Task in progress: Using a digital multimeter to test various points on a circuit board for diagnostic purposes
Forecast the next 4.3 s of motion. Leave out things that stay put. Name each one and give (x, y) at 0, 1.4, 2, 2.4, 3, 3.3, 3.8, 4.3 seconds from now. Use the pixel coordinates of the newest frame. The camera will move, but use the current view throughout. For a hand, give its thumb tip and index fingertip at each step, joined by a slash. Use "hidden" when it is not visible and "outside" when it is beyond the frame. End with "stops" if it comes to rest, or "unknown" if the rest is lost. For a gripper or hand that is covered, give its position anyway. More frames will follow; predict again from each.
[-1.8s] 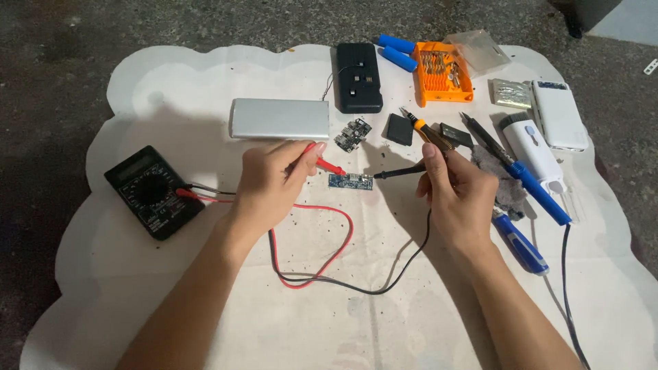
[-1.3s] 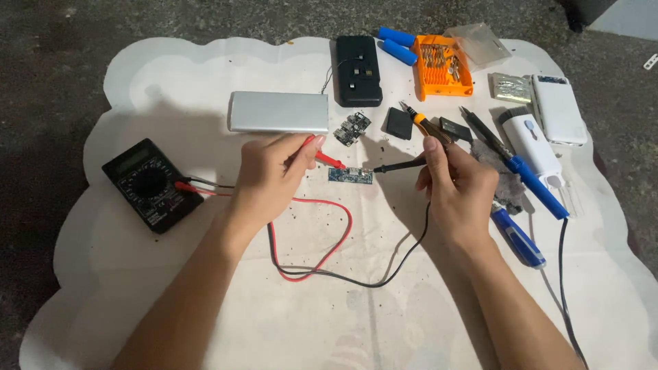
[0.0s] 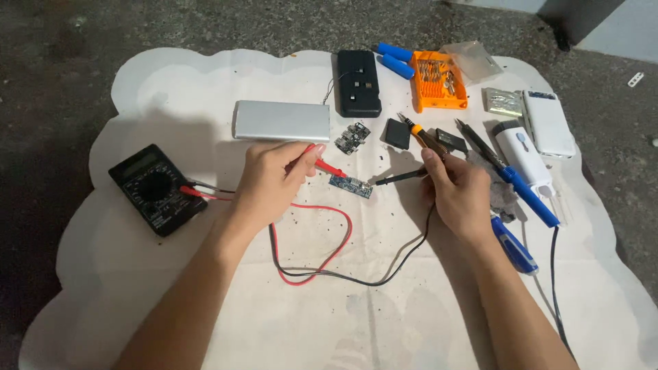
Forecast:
red multimeter probe: (323, 164) (328, 172) (329, 174) (331, 173) (332, 175) (331, 174) (338, 179) (339, 178)
black multimeter probe: (406, 176) (408, 174) (411, 173) (406, 171) (397, 166) (402, 172) (392, 174) (393, 167)
left hand: (320, 150)/(317, 165) (322, 162)/(323, 174) (322, 163)/(320, 174) (322, 162)/(319, 176) (329, 165)/(329, 172) (329, 164)/(331, 169) (341, 173)/(334, 174) (339, 175)/(342, 171)
right hand: (427, 145)/(423, 188) (418, 146)/(424, 189) (428, 145)/(429, 186) (417, 141)/(422, 184) (403, 140)/(404, 150) (412, 149)/(416, 161) (391, 161)/(407, 184) (401, 146)/(404, 163)

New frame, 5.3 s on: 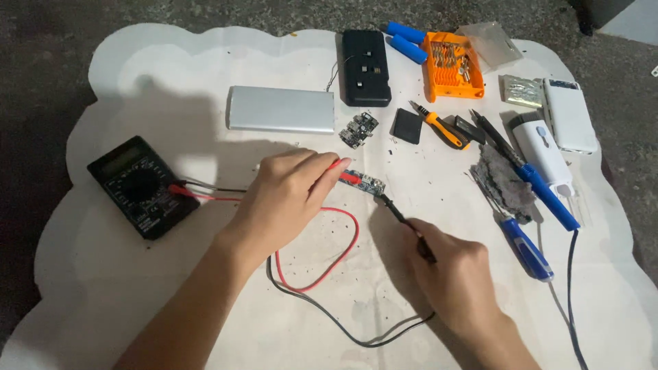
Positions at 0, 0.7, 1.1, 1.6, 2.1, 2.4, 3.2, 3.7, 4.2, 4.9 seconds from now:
red multimeter probe: (343, 175) (355, 179) (357, 175) (343, 178) (348, 177) (353, 181) (359, 191) (369, 193) (357, 182) (337, 190)
black multimeter probe: (403, 220) (379, 203) (380, 203) (397, 184) (392, 181) (379, 179) (384, 180) (388, 185) (416, 182) (428, 196)
narrow blue circuit board: (363, 182) (369, 182) (365, 185) (358, 193) (358, 190) (360, 190) (368, 187) (371, 191) (368, 194) (361, 195)
left hand: (344, 166)/(333, 174) (350, 180)/(332, 192) (356, 177)/(348, 178) (343, 168)/(340, 177) (350, 178)/(345, 181) (351, 185)/(350, 186) (362, 194)/(360, 194) (366, 205)/(358, 206) (358, 188)/(355, 192) (330, 178)/(326, 190)
right hand: (410, 237)/(406, 224) (389, 245)/(396, 211) (384, 253)/(395, 203) (433, 192)/(417, 184) (408, 190)/(410, 190) (404, 176)/(405, 190) (409, 184)/(417, 194) (399, 189)/(414, 203) (416, 187)/(409, 178) (426, 203)/(418, 196)

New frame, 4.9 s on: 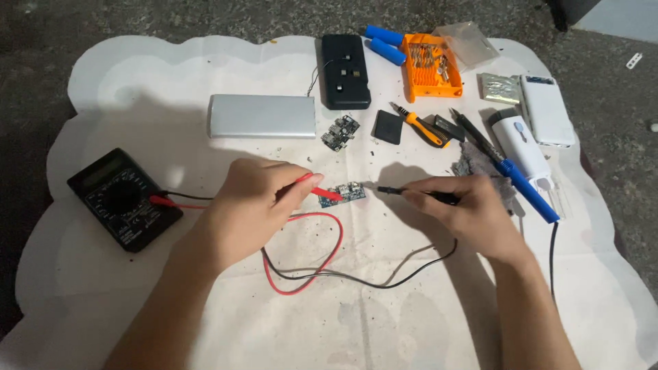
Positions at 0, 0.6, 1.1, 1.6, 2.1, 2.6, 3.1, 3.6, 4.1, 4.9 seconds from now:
red multimeter probe: (318, 191) (302, 181) (306, 176) (307, 176) (307, 174) (305, 177) (305, 176) (305, 178) (305, 175) (303, 181)
black multimeter probe: (409, 193) (402, 198) (385, 204) (384, 203) (382, 202) (381, 202) (381, 204) (378, 205) (382, 205) (403, 203)
left hand: (309, 179)/(307, 192) (294, 165)/(280, 195) (295, 162)/(295, 180) stops
right hand: (408, 200)/(400, 194) (403, 198)/(394, 190) (374, 207)/(368, 197) (374, 203)/(371, 191) (369, 200)/(365, 191) (370, 203)/(369, 191) (371, 205)/(366, 193) (365, 202)/(362, 192) (376, 208)/(372, 199) (399, 206)/(394, 198)

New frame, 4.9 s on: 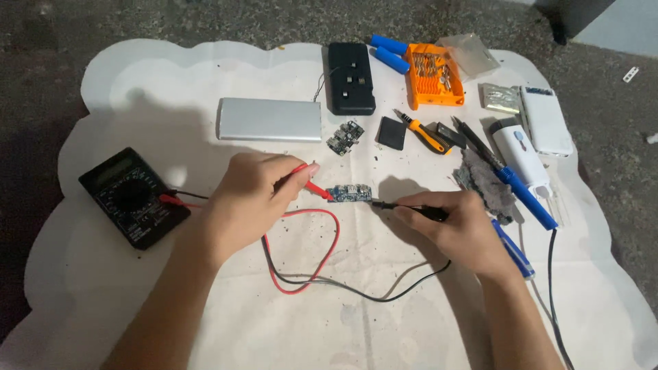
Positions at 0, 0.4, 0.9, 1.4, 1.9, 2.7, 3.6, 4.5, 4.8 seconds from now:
red multimeter probe: (309, 185) (309, 177) (306, 182) (306, 172) (310, 170) (320, 166) (333, 168) (300, 170) (298, 169)
black multimeter probe: (406, 209) (403, 204) (404, 199) (401, 201) (397, 196) (406, 183) (389, 182) stops
left hand: (303, 168)/(301, 183) (300, 165)/(300, 179) (302, 165)/(298, 180) (305, 154)/(299, 167) (310, 160)/(308, 167) (306, 165)/(321, 152) (315, 177)/(316, 165) (288, 153)/(287, 145) (286, 150)/(288, 135)
right hand: (403, 212)/(397, 204) (394, 207)/(393, 195) (400, 200)/(397, 191) (395, 203)/(391, 193) (394, 207)/(386, 186) (447, 164)/(418, 162) (412, 180)/(415, 182) (413, 176)/(418, 179) (409, 183)/(420, 160)

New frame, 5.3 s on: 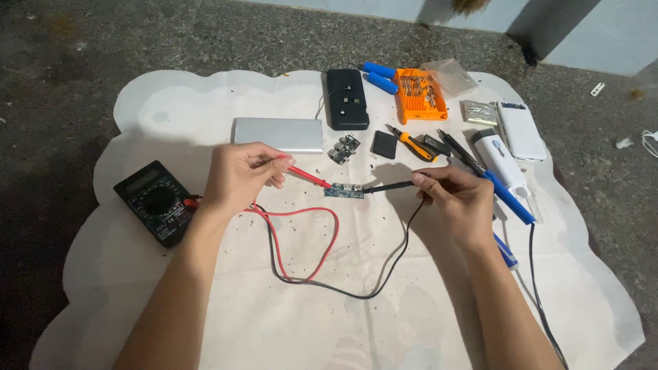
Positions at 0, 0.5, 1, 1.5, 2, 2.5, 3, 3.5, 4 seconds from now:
red multimeter probe: (303, 174) (305, 177) (305, 174) (309, 177) (316, 176) (317, 178) (311, 178) (308, 174) (315, 179)
left hand: (288, 162)/(287, 158) (287, 168)/(285, 164) (289, 165)/(288, 173) (297, 166)/(292, 166) (303, 163)/(301, 162) (301, 164)/(300, 161) (294, 164)/(294, 164) (291, 161)/(291, 160) (299, 164)/(299, 164)

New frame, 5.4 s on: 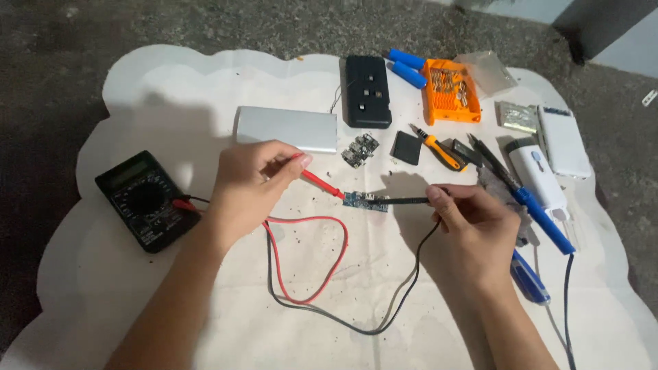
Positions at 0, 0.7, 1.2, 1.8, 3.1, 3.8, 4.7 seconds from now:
red multimeter probe: (318, 181) (323, 184) (329, 182) (332, 186) stops
left hand: (301, 159)/(301, 160) (308, 162)/(308, 163) (315, 164)/(315, 165) (317, 165)/(317, 166) (319, 167)/(320, 168) (319, 166)/(320, 167) (329, 169)/(330, 171)
right hand: (430, 192)/(437, 192) (427, 192)/(434, 192) (434, 189)/(439, 190) (439, 190)/(443, 193) (430, 193)/(437, 195) (446, 189)/(450, 189) (436, 186)/(439, 186)

